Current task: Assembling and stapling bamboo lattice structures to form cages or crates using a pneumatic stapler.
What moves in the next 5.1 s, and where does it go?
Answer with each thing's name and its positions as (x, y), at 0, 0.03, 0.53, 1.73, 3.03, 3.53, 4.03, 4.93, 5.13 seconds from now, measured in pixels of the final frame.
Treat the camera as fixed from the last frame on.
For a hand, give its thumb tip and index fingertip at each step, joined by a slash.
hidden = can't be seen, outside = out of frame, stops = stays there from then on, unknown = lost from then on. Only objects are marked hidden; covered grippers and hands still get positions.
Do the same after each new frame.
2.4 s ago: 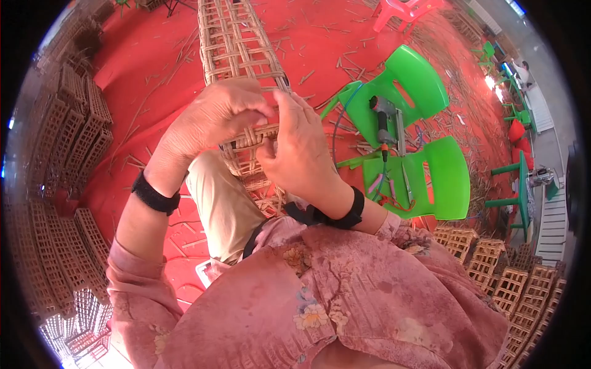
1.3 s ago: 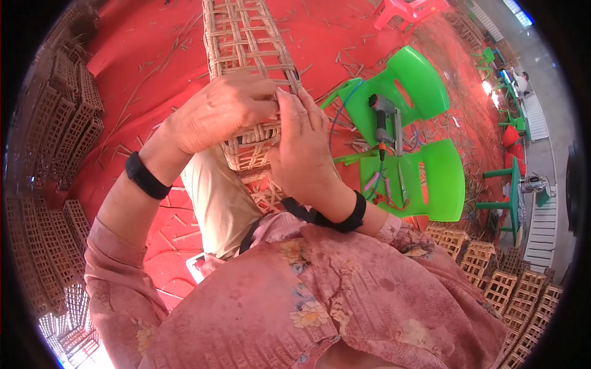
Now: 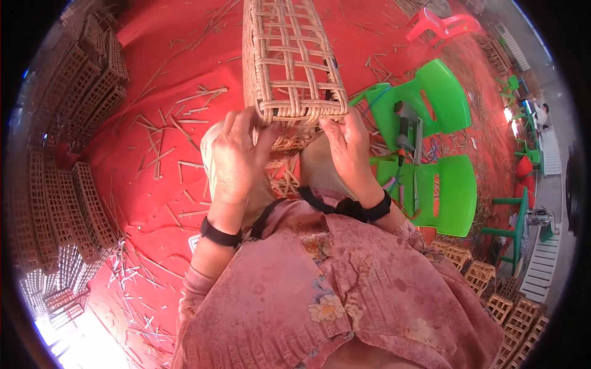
woven bamboo lattice crate: (291, 74) (291, 74) (289, 77) (270, 39) (291, 37) (290, 38) (287, 43) (281, 35) (283, 29)
left hand: (270, 127)/(257, 112) (269, 127)/(256, 113) (270, 134)/(250, 110) outside (243, 21)/(226, 19) (256, 29)/(242, 28) (256, 49)/(237, 40) (244, 19)/(231, 28) (257, 39)/(238, 34)
right hand: (325, 119)/(333, 104) (324, 120)/(332, 106) (321, 121)/(326, 118) outside (318, 20)/outside (319, 28)/(329, 10) (324, 28)/(324, 20) (334, 3)/(312, 22) (324, 18)/(317, 23)

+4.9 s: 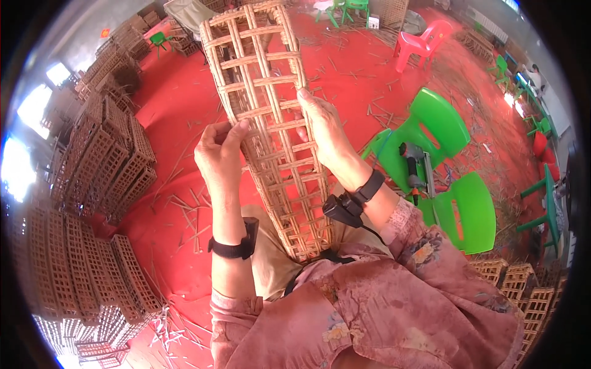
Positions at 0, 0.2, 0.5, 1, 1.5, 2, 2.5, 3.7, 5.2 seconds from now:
woven bamboo lattice crate: (274, 129) (275, 124) (276, 122) (282, 150) (282, 146) (272, 125) (277, 115) (285, 115) (277, 123)
gray pneumatic stapler: (415, 166) (415, 166) (415, 166) (415, 166) (415, 166) (415, 166) (414, 164) (342, 138) (316, 129)
left hand: (243, 123)/(235, 129) (257, 139)/(242, 134) (258, 144)/(246, 135) (257, 139)/(241, 127) (253, 143)/(240, 128) (244, 146)/(229, 136) (261, 155)/(245, 143) (279, 133)/(261, 119) (282, 133)/(267, 116)
right hand: (306, 90)/(297, 109) (303, 106)/(300, 109) (306, 116)/(306, 111) (313, 136)/(317, 140) (318, 172)/(319, 162) (346, 170)/(339, 163) (406, 178)/(420, 166) (336, 181)/(345, 166) (310, 165)/(315, 135)

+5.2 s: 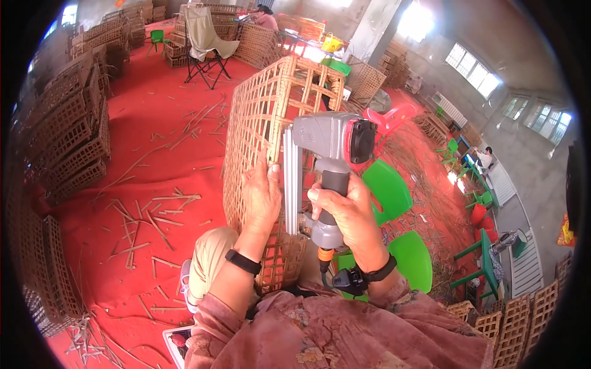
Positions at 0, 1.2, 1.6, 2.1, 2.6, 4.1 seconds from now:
woven bamboo lattice crate: (272, 157) (275, 163) (283, 166) (284, 169) (284, 167) (291, 165)
gray pneumatic stapler: (328, 166) (340, 171) (370, 200) (364, 199) (360, 197) (369, 207)
left hand: (276, 167)/(264, 149) (268, 167)/(260, 150) (265, 165)/(251, 150) (270, 166)/(253, 150) (269, 166)/(255, 150) (314, 165)/(310, 140)
right hand: (313, 193)/(317, 172) (324, 195)/(326, 187) (354, 220)/(354, 220) (344, 219)/(347, 221) (340, 218)/(342, 218) (350, 223)/(352, 227)

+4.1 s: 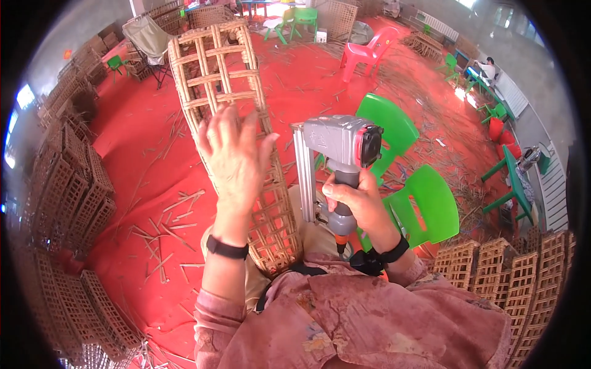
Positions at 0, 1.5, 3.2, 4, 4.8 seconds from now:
gray pneumatic stapler: (339, 164) (327, 178) (286, 211) (283, 212) (281, 214)
left hand: (265, 134)/(246, 111) (221, 110)/(215, 99) (235, 187)/(229, 186) (240, 192)/(233, 185) (240, 194)/(233, 188)
right hand: (325, 188)/(331, 191) (319, 209)/(321, 191) (286, 242)/(284, 222) (279, 237)/(282, 226) (275, 238)/(281, 234)

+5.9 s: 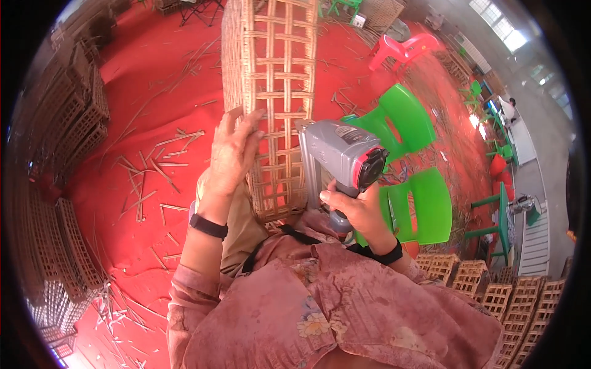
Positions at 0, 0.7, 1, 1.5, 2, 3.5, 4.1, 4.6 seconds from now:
woven bamboo lattice crate: (272, 106) (276, 100) (275, 98) (273, 91) (272, 92) (280, 102) (269, 100) (262, 57)
gray pneumatic stapler: (342, 169) (350, 171) (348, 174) (346, 145) (346, 145) (373, 153) (366, 160) (354, 167)
left hand: (259, 136)/(262, 112) (258, 141)/(244, 118) (260, 147)/(236, 134) (260, 114)/(235, 100) (251, 111)/(235, 88) (280, 122)/(260, 90) (275, 137)/(236, 111) (266, 128)/(236, 103)
right hand: (324, 193)/(331, 184) (335, 191)/(343, 184) (335, 195)/(341, 186) (330, 169)/(336, 159) (328, 166)/(334, 155) (354, 169)/(361, 161) (349, 179)/(355, 169) (343, 181)/(350, 172)

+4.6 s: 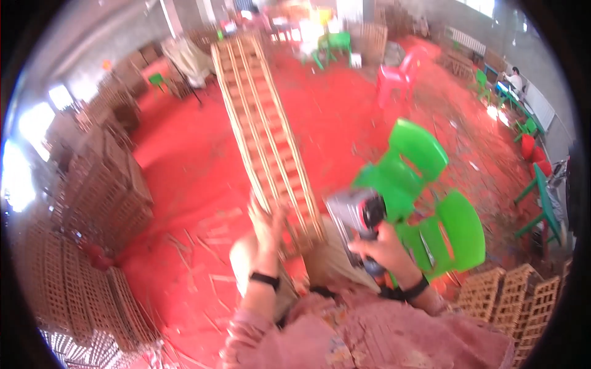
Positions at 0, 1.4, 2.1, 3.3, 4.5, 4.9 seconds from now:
woven bamboo lattice crate: (266, 143) (269, 170) (266, 196) (307, 190) (311, 192) (314, 192)
gray pneumatic stapler: (360, 229) (381, 223) (379, 210) (372, 213) (385, 209) (385, 209)
left hand: (285, 206)/(255, 188) (267, 223)/(259, 213) (244, 234)/(241, 230) (326, 193)/(336, 182) (331, 216)/(342, 208) (332, 215)/(348, 208)
right hand: (352, 244)/(358, 233) (371, 241)/(376, 230) (369, 225)/(375, 217) (362, 240)/(366, 215) (377, 227)/(376, 214) (377, 223)/(376, 216)

